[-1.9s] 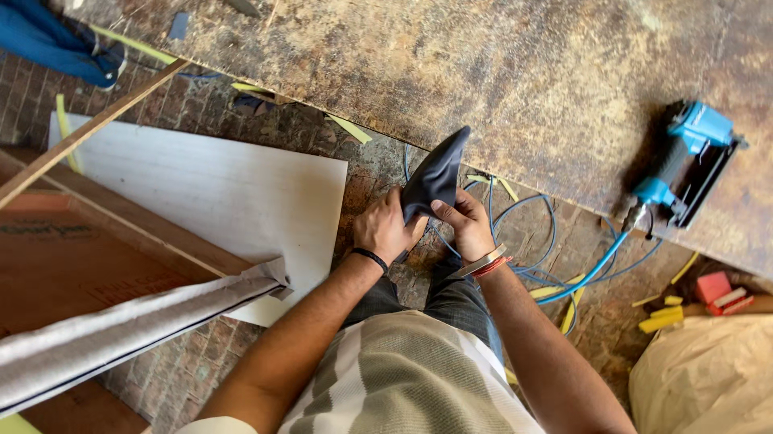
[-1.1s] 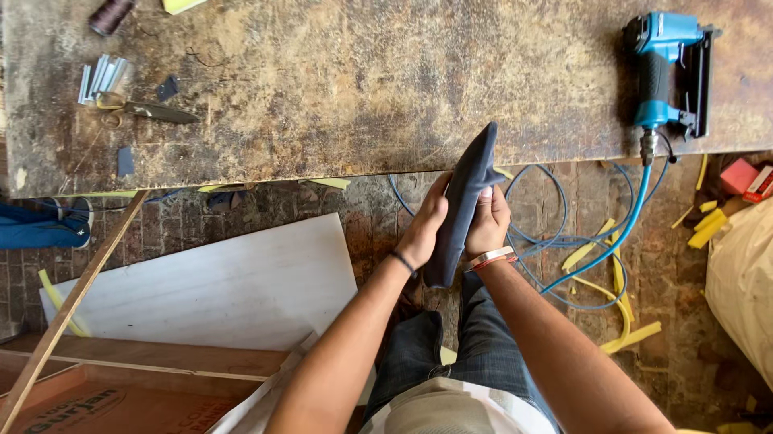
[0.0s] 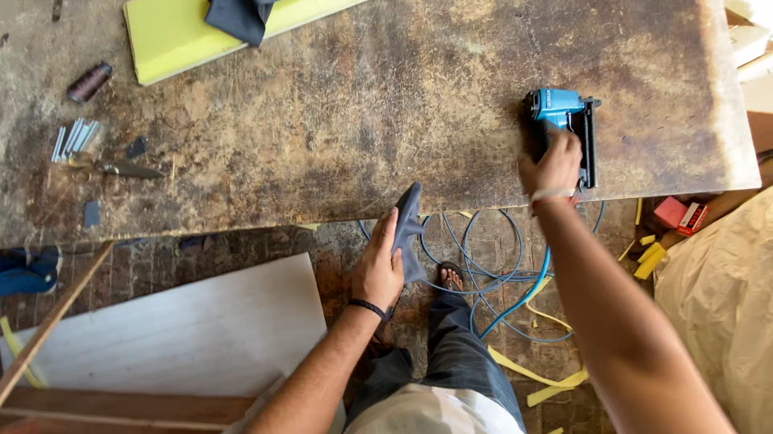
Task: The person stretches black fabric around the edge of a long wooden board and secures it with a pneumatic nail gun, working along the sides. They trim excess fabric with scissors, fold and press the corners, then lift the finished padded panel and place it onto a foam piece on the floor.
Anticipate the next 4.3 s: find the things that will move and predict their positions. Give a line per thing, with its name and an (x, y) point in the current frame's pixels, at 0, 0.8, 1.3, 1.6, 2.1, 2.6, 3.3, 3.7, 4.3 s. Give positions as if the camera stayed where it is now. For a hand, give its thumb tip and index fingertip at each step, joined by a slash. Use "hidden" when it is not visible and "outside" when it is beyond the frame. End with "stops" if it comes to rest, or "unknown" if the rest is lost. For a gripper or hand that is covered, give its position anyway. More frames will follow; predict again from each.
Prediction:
long wooden board wrapped in black fabric: (407, 229) (396, 226) (399, 227) (397, 225) (392, 227) (398, 243) (402, 235) (396, 225) (391, 222)
blue pneumatic staple gun: (562, 133) (445, 239) (443, 252) (430, 267) (429, 266) (495, 177) (490, 175) (490, 175) (483, 163)
left hand: (399, 250)/(391, 206) (391, 251)/(379, 207) (389, 253)/(380, 208) (383, 257)/(374, 209) (385, 260)/(370, 209) (411, 266)/(387, 216) (396, 286)/(373, 249) (395, 273)/(366, 242) (381, 258)/(357, 238)
right hand: (523, 150)/(555, 118) (444, 258)/(450, 239) (445, 273)/(447, 258) (437, 284)/(437, 268) (442, 281)/(439, 251) (456, 197)/(465, 172) (406, 237)/(407, 233) (399, 230)/(401, 228) (471, 181)/(485, 143)

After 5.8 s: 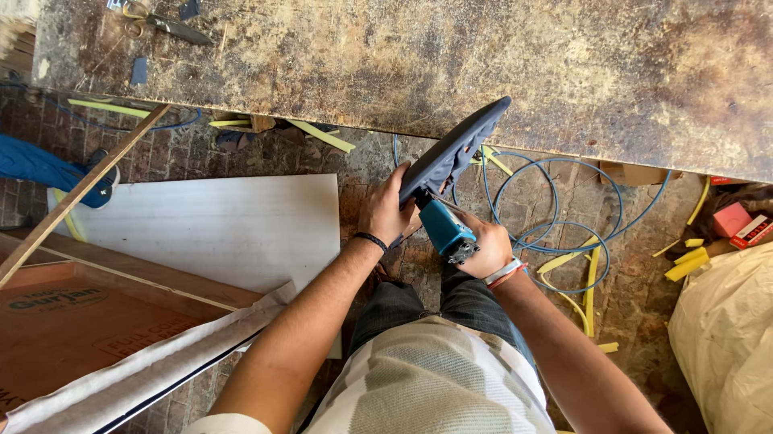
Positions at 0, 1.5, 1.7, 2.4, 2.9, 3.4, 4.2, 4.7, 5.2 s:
long wooden board wrapped in black fabric: (453, 151) (422, 182) (421, 187) outside outside outside stops
blue pneumatic staple gun: (446, 229) (482, 228) (492, 224) (446, 216) (234, 335) (517, 128) (457, 35) (445, 43) (445, 43)
large brass-handled scissors: (167, 27) (167, 27) (167, 27) (167, 27) (167, 27) (167, 27) (167, 27) (171, 31) (245, 34)
left hand: (414, 200)/(405, 159) (399, 209)/(390, 174) (396, 212)/(385, 186) outside outside (405, 145)/(413, 146) (255, 50)/(256, 42) (229, 62)/(234, 64) outside/(265, 6)
right hand: (450, 251)/(452, 217) (473, 244)/(485, 233) (479, 242)/(492, 236) (443, 217)/(449, 216) outside (514, 159)/(527, 122) (466, 78)/(473, 36) (381, 102)/(386, 86) (327, 135)/(334, 113)

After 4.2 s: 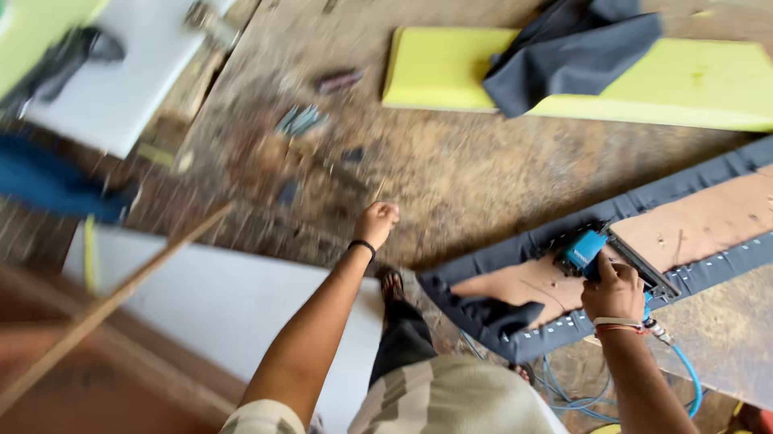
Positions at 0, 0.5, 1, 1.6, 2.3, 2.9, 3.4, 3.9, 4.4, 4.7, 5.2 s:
long wooden board wrapped in black fabric: (646, 247) (646, 247) (646, 247) (646, 247) (670, 258) (669, 244) (667, 228) (666, 226) (671, 236) stops
blue pneumatic staple gun: (610, 265) (618, 279) stops
large brass-handled scissors: (341, 175) (328, 177) (435, 230) (493, 351) (550, 365) (539, 366) (533, 356) (513, 349) (478, 333) (474, 325) (463, 300)
left hand: (399, 209)/(399, 201) (358, 202)/(360, 202) (441, 185)/(441, 197) (491, 268)/(503, 264) (491, 303)/(503, 276) (513, 338)/(510, 325) (508, 326)/(509, 323) (514, 332)/(517, 330) (534, 334)/(536, 328) (544, 331)/(548, 322) (548, 326)/(561, 316)
right hand: (587, 279)/(599, 248) (515, 288)/(522, 276) (473, 317)/(483, 298) (499, 385)/(491, 361) (517, 405)/(539, 414) (555, 394)/(570, 378) (536, 373)/(558, 358) (522, 364)/(540, 346) (494, 356)/(514, 343) (494, 355)/(511, 349) (496, 336)/(506, 338)

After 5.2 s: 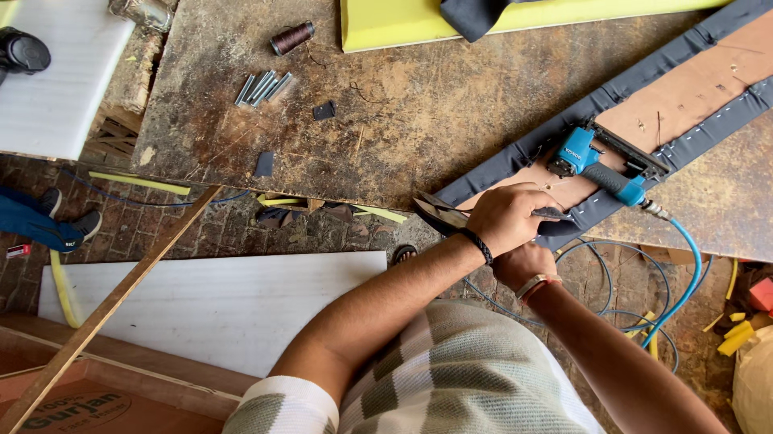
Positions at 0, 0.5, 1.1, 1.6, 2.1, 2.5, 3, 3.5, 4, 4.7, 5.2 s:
long wooden board wrapped in black fabric: (640, 121) (640, 155) (640, 155) (640, 155) (640, 155) (643, 149) (629, 135) (600, 111) (591, 146) stops
blue pneumatic staple gun: (606, 164) (606, 164) (606, 164) (606, 164) (606, 164) (608, 188) (691, 173) (752, 192) (761, 205) outside outside
large brass-handled scissors: (459, 223) (425, 204) (299, 105) (303, 125) (303, 125) (303, 125) (303, 125) (303, 125) (300, 116) (499, 121) (537, 246)
tapered black fabric scrap: (550, 215) (386, 190) (331, 289) stops
left hand: (547, 218)/(557, 204) (348, 158)/(355, 168) (248, 196)/(220, 190) (392, 184)/(391, 177) (474, 223)/(475, 207) (504, 220)/(506, 194) (559, 255)/(547, 194) (469, 197)/(461, 169) (331, 141)/(293, 135) (507, 168)/(495, 181) (493, 212)/(493, 206)
right hand: (496, 256)/(507, 257) (430, 234)/(452, 239) (328, 148)/(333, 143) (495, 170)/(501, 166) (579, 251)/(589, 247) (576, 221)/(585, 186) (666, 206)/(691, 183) (700, 185)/(714, 177) (479, 161)/(478, 152) (482, 207)/(469, 191) (507, 290)/(508, 308)

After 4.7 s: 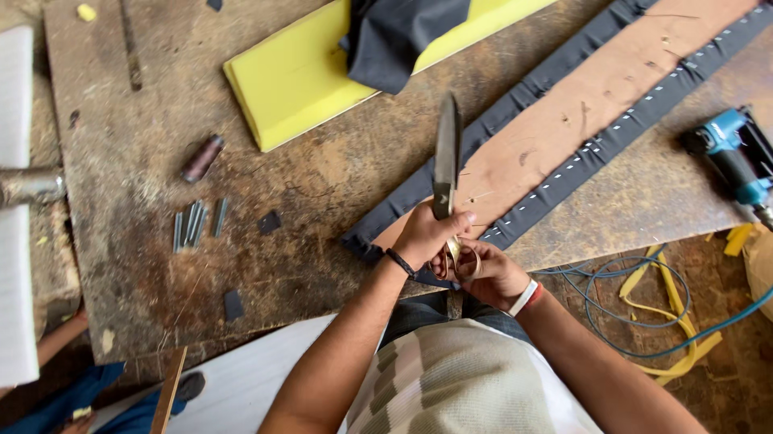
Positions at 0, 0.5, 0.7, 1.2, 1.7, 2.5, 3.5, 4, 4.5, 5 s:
large brass-handled scissors: (447, 193) (529, 274) (518, 317) (528, 294) (575, 232) (625, 195) (649, 133) (665, 110) (646, 109) (630, 82)
left hand: (472, 217)/(464, 228) (472, 236)/(470, 229) (466, 224)/(462, 221) (461, 206)/(466, 200) (553, 150)/(559, 149) (537, 131)/(540, 127) (602, 91)/(601, 87) (588, 47)/(583, 46) (577, 49)/(577, 49) (566, 42)/(570, 41)
right hand: (462, 270)/(443, 252) (515, 319)/(522, 333) (519, 347)/(524, 370) (517, 329)/(519, 348) (553, 259)/(546, 284) (593, 225)/(580, 250) (604, 168)/(599, 193) (619, 154)/(621, 177) (619, 155)/(617, 180) (599, 128)/(600, 152)

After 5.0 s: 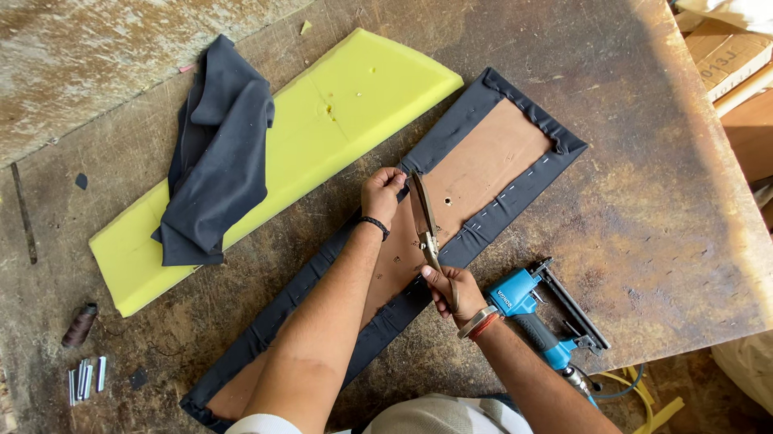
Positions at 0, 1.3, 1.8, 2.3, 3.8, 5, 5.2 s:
large brass-handled scissors: (429, 239) (329, 317) (343, 339) (323, 351) (415, 285) (368, 301) (333, 304)
left hand: (402, 170)/(405, 170) (178, 323)/(164, 318) (278, 301)/(275, 301) (279, 305)/(275, 307) (360, 240)/(355, 235) (284, 253)/(284, 262) (206, 323)/(207, 328)
right hand: (426, 268)/(433, 288) (343, 347)/(364, 354) (357, 366)/(385, 374) (342, 372)/(367, 384) (418, 322)/(433, 335) (380, 335)/(401, 343) (348, 334)/(369, 335)

